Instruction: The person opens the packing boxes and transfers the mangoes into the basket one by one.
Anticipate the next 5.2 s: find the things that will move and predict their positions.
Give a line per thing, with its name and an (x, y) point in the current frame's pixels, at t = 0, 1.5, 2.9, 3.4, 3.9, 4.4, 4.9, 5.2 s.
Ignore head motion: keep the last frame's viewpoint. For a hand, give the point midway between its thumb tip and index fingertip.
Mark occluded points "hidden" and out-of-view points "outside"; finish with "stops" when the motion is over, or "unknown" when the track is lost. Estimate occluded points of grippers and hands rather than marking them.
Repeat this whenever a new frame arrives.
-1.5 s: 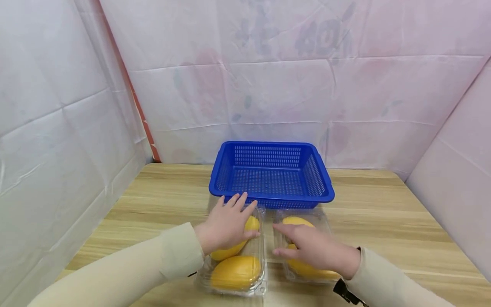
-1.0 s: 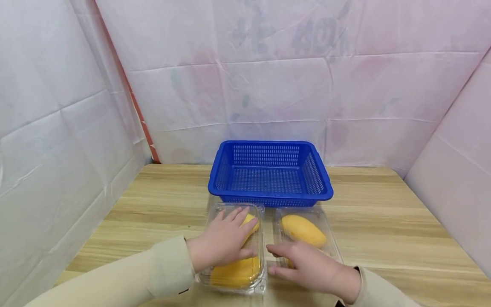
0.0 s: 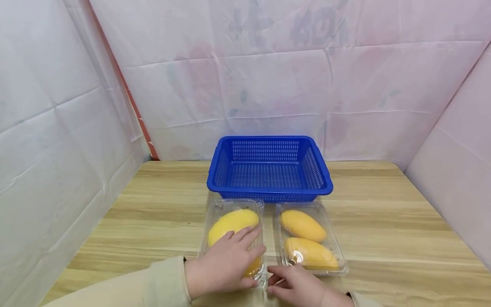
long curved yellow mango: (232, 228) (232, 228) (243, 223) stops
left hand: (269, 271) (264, 271) (257, 274) (254, 284) (250, 283) stops
right hand: (273, 287) (267, 298) (264, 290) (261, 288) stops

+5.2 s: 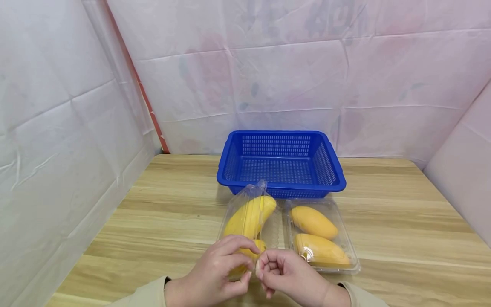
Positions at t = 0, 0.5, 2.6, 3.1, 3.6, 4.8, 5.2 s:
clear plastic clamshell box: (249, 234) (248, 234) (246, 235) (246, 236) (246, 237) (240, 239) (239, 240)
left hand: (256, 277) (256, 277) (270, 195) (268, 194) (271, 199) (255, 187) (239, 179)

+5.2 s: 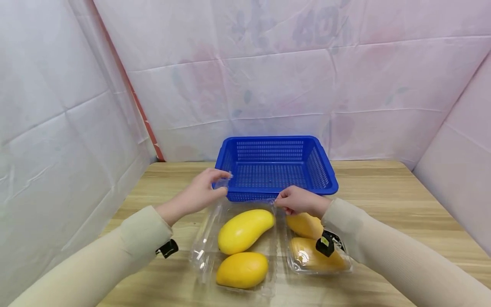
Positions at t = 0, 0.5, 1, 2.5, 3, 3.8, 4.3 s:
clear plastic clamshell box: (236, 245) (228, 245) (222, 246) (225, 249) (229, 249) stops
left hand: (235, 184) (200, 183) (182, 199) (185, 213) (224, 207) (265, 225) (268, 228)
right hand: (289, 209) (289, 211) (288, 215) (292, 210) (307, 213) (337, 184) (332, 178)

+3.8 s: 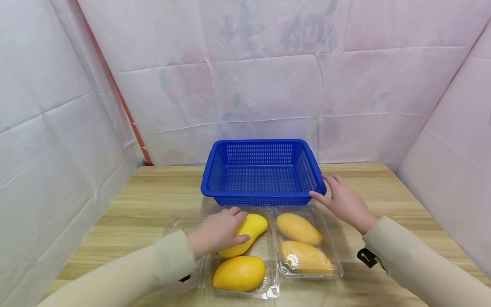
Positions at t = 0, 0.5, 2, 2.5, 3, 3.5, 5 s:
long curved yellow mango: (241, 234) (241, 233) (243, 229) (243, 228) (244, 225) (245, 225) (244, 215)
left hand: (255, 229) (258, 232) (256, 229) (254, 228) (254, 227) (255, 227) (253, 217)

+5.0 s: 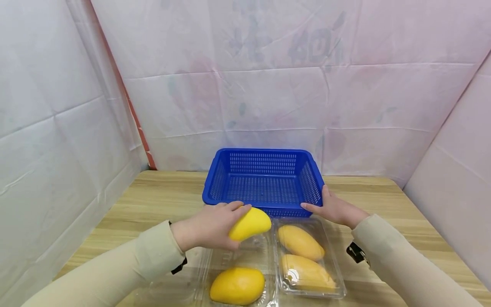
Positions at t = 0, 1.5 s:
long curved yellow mango: (243, 224) (241, 205)
left hand: (253, 227) (251, 208)

